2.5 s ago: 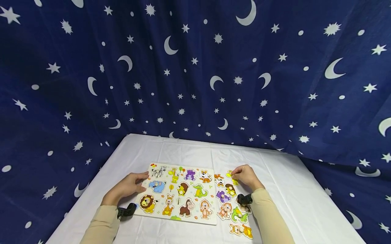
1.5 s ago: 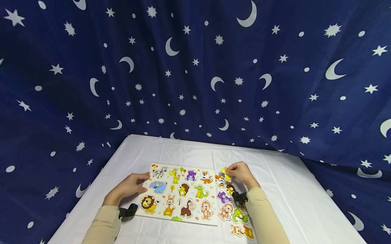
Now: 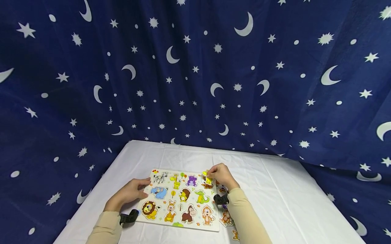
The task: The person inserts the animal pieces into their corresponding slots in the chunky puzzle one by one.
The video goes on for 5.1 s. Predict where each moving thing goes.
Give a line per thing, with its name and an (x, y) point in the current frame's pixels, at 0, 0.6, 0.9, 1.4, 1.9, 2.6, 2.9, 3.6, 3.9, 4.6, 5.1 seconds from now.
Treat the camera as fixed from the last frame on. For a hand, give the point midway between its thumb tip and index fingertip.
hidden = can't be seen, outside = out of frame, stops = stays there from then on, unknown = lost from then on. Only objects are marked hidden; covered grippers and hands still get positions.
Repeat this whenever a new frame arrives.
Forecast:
yellow giraffe puzzle piece: (207, 178) (198, 177) (193, 178) (186, 178) (181, 179) (176, 180) stops
right hand: (212, 178) (203, 178) (198, 177) (190, 178) (185, 179) (180, 180) stops

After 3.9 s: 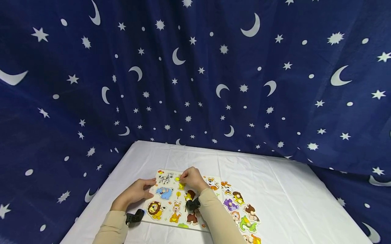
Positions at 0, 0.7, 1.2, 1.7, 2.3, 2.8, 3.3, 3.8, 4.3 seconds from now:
right hand: (183, 184) (183, 183) (186, 184) (190, 187) (195, 189) (198, 190) (202, 192) (207, 193) (219, 189)

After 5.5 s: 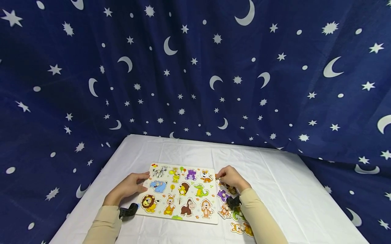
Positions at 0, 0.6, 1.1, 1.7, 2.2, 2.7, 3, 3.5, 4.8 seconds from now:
orange tiger puzzle piece: (221, 182) (221, 182) (221, 182) (220, 179) (221, 178) (219, 176) (217, 176) (216, 176) (208, 176)
right hand: (224, 182) (225, 182) (226, 181) (227, 180) (226, 179) (223, 178) (221, 177) (218, 177) (210, 177)

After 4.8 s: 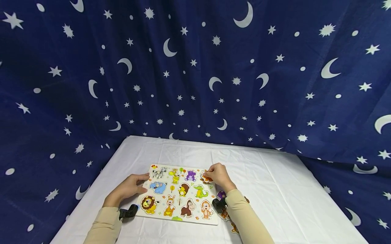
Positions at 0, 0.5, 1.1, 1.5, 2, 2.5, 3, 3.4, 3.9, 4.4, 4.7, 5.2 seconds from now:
right hand: (210, 177) (209, 179) (208, 179) (208, 179) (208, 179) (208, 179) (207, 179) (209, 179) (214, 180) (220, 182) (223, 185) (230, 188)

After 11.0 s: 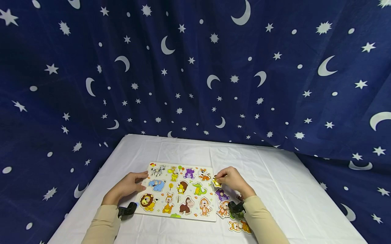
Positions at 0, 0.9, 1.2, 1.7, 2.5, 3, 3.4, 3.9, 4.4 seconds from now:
brown and yellow hedgehog puzzle piece: (217, 182) (207, 181) (204, 180) (199, 180) (193, 181) (189, 182) (186, 183) (182, 185) (182, 187)
right hand: (221, 182) (212, 181) (208, 181) (203, 180) (197, 181) (193, 182) (190, 183) (186, 185) (185, 188)

